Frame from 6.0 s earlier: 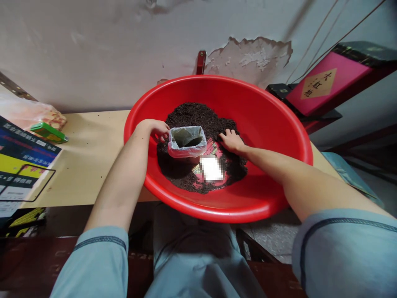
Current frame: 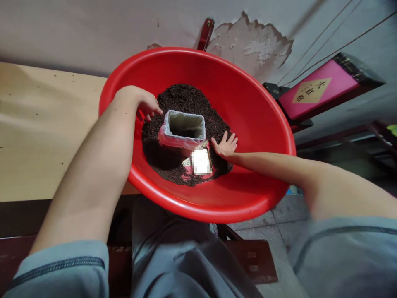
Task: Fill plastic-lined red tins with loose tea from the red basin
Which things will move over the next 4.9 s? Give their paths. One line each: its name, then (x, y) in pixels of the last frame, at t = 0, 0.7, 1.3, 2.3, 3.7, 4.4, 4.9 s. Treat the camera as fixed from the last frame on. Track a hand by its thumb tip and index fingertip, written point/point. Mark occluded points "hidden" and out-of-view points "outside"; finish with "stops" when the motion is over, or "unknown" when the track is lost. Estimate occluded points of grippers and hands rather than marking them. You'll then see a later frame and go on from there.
handful of dark loose tea: (223, 137) (202, 110) (202, 109) (182, 121) (195, 101) (177, 127) (179, 127)
right hand: (213, 139)/(227, 133) (195, 111)/(205, 105) (199, 100)/(199, 98) (168, 122)/(170, 121) (189, 105)/(188, 97) (169, 133)/(164, 125) (178, 125)/(172, 121)

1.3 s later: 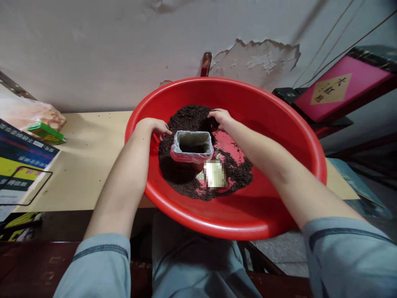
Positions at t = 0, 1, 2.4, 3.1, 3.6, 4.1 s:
handful of dark loose tea: (212, 123) (190, 139) (203, 118) (187, 144) (188, 143) (194, 147)
left hand: (174, 136)/(171, 135) (170, 134)/(170, 135) (172, 130)/(171, 127) (182, 144)/(181, 129) unknown
right hand: (207, 116)/(208, 113) (177, 140)/(180, 139) (198, 122)/(197, 115) (180, 150)/(176, 143) (187, 142)/(182, 139) (202, 131)/(193, 133)

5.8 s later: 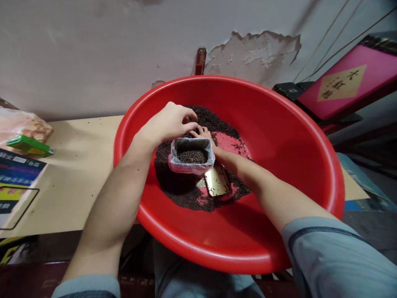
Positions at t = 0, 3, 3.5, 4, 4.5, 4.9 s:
handful of dark loose tea: (192, 156) (192, 156) (192, 156) (189, 125) (208, 139) (206, 152)
right hand: (188, 144)/(185, 131) (207, 163)/(192, 135) (205, 166)/(191, 130) (204, 149)/(201, 123) (219, 152)/(210, 133) (188, 217)/(169, 202)

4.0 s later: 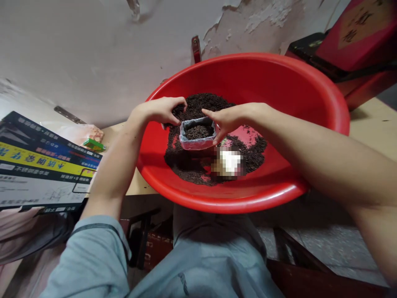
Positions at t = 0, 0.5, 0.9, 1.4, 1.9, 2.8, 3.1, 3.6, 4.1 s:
handful of dark loose tea: (179, 112) (199, 121) (198, 132) (198, 132) (198, 132) (171, 165) (176, 141) (191, 131) (193, 129)
left hand: (176, 125)/(186, 115) (200, 129)/(210, 112) (200, 125)/(202, 98) (197, 107)/(196, 80) (197, 113)/(194, 88) (188, 114)/(187, 99) (182, 113)/(182, 104) (183, 116)/(183, 109) (184, 119)/(186, 110)
right hand: (202, 132)/(201, 109) (211, 131)/(206, 116) (182, 182)/(170, 172) (171, 171)/(167, 161) (178, 175)/(175, 171) (173, 166)/(174, 166) (172, 140)/(174, 147) (186, 135)/(186, 132) (192, 135)/(185, 126)

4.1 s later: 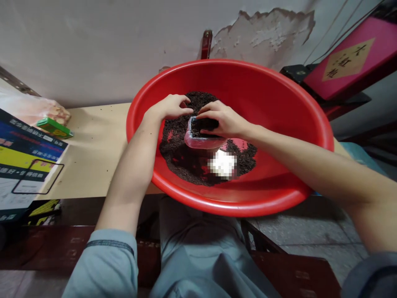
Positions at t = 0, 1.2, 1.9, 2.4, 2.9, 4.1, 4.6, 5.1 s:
clear plastic liner bag: (202, 135) (202, 135) (209, 133) (209, 132) (208, 125) (211, 113) (214, 117) (214, 117)
handful of dark loose tea: (205, 125) (214, 108) (212, 126) (212, 125) (212, 125) (212, 125) (212, 125) (177, 161)
left hand: (191, 112)/(191, 103) (204, 125)/(207, 108) (203, 130)/(204, 127) (208, 113)/(200, 115) (196, 124)/(194, 122) (186, 107)/(194, 92) (178, 86)/(186, 80) (178, 84)/(190, 78)
right hand: (200, 131)/(192, 120) (206, 118)/(204, 102) (212, 127)/(211, 130) (213, 116)/(213, 121) (211, 124)/(222, 119) (208, 139)/(203, 134) (193, 178)/(181, 168) (173, 172)/(167, 168)

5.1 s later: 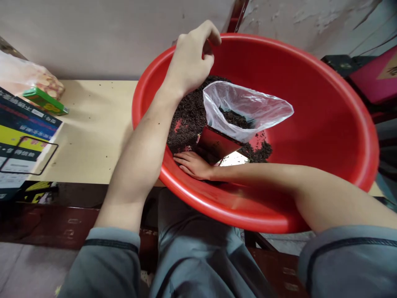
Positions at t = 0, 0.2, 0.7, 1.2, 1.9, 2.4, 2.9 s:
clear plastic liner bag: (243, 110) (243, 110) (243, 110) (221, 108) (221, 109) (218, 110) (213, 120)
handful of dark loose tea: (185, 156) (186, 155) (191, 163) (308, 137) (261, 117) (304, 137) (304, 137)
left hand: (201, 60)/(220, 54) (206, 65)/(225, 58) (206, 69)/(218, 62) (232, 60)/(220, 69) (223, 71)/(219, 77) (205, 124)/(221, 114) (199, 125)/(202, 124)
right hand: (178, 166)/(171, 160) (178, 167)/(176, 165) (181, 159)/(182, 163) (229, 97)/(242, 121) (222, 103)/(225, 102) (231, 124)/(219, 125) (235, 125)/(217, 133)

